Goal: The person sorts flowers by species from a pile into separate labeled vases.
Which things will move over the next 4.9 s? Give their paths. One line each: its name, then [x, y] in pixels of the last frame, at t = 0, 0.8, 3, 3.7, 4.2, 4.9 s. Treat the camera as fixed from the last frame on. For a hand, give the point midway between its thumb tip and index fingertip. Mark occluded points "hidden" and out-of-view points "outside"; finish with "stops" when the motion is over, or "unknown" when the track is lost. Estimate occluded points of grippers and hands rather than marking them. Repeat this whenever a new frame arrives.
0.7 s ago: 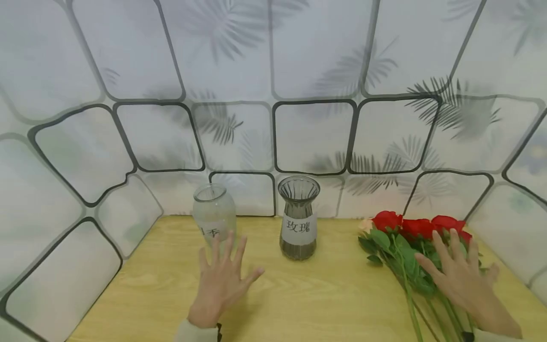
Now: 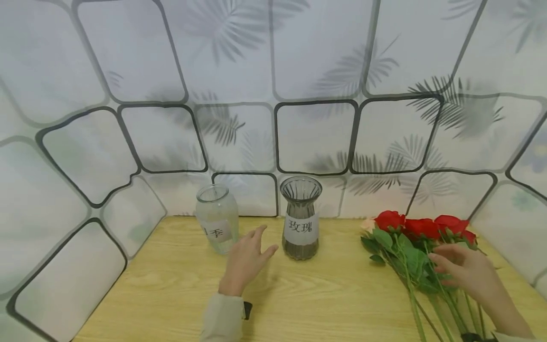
red rose: [390, 221] [390, 221] [390, 214] [412, 196] [419, 192] [444, 183]
left hand: [271, 236] [289, 236] unknown
right hand: [429, 250] [428, 261] [409, 296] [405, 272] [402, 262] [398, 244]

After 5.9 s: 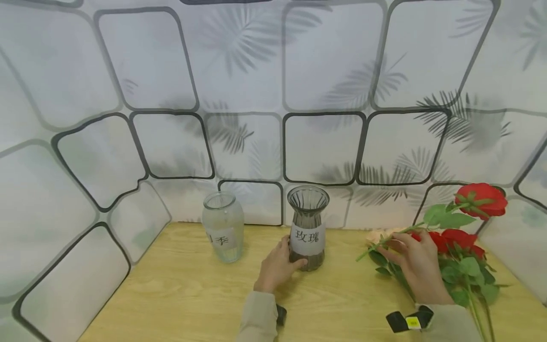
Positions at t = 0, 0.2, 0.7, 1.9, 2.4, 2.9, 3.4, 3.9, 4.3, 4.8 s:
red rose: [480, 200] [478, 198] [487, 201] [478, 205] [468, 187] [464, 170] [420, 148] [340, 180] stops
right hand: [401, 225] [395, 227] [392, 216] [378, 192] [363, 190] [353, 186] [335, 193] [335, 201] [342, 213] [356, 225]

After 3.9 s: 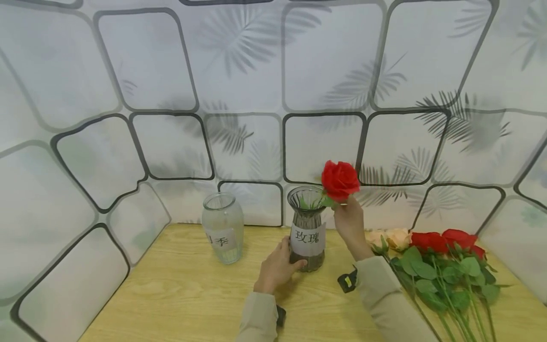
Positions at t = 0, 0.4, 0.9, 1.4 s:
right hand: [335, 201] [342, 214] [356, 226] [378, 239]

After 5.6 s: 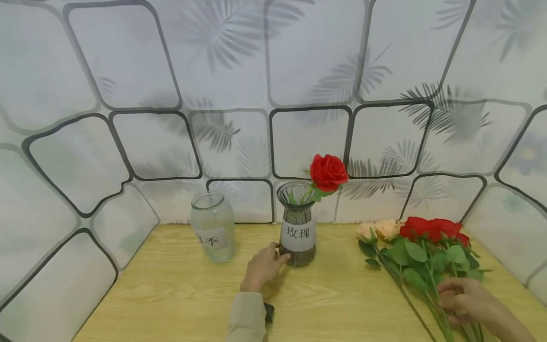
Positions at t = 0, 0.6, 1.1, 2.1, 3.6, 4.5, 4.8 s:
red rose: [416, 228] [449, 214] [464, 212] [478, 217] [466, 210] [462, 199] [459, 198]
right hand: [436, 298] [429, 270] [433, 257] [424, 245] [402, 221] [390, 201] [388, 196]

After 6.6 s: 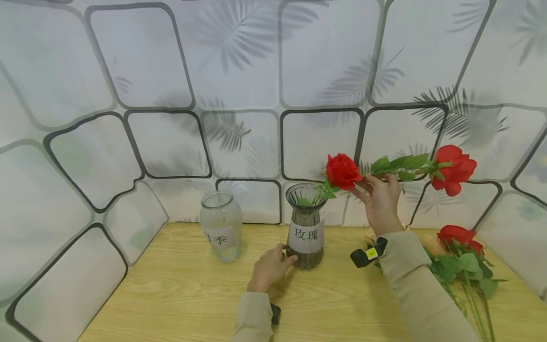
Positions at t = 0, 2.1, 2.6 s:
red rose: [453, 169] [335, 181] [336, 180]
right hand: [369, 173] [334, 184] [359, 211]

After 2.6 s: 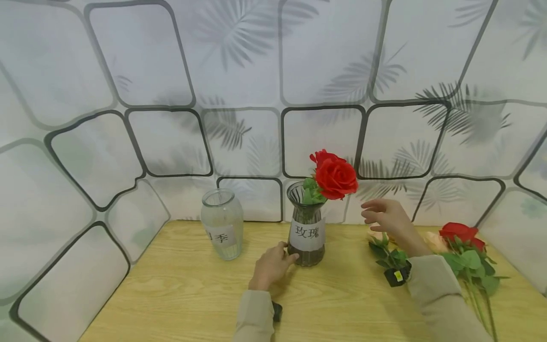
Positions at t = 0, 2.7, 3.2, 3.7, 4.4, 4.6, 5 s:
red rose: [458, 232] hidden hidden [485, 214] [487, 211] [495, 213] [509, 217]

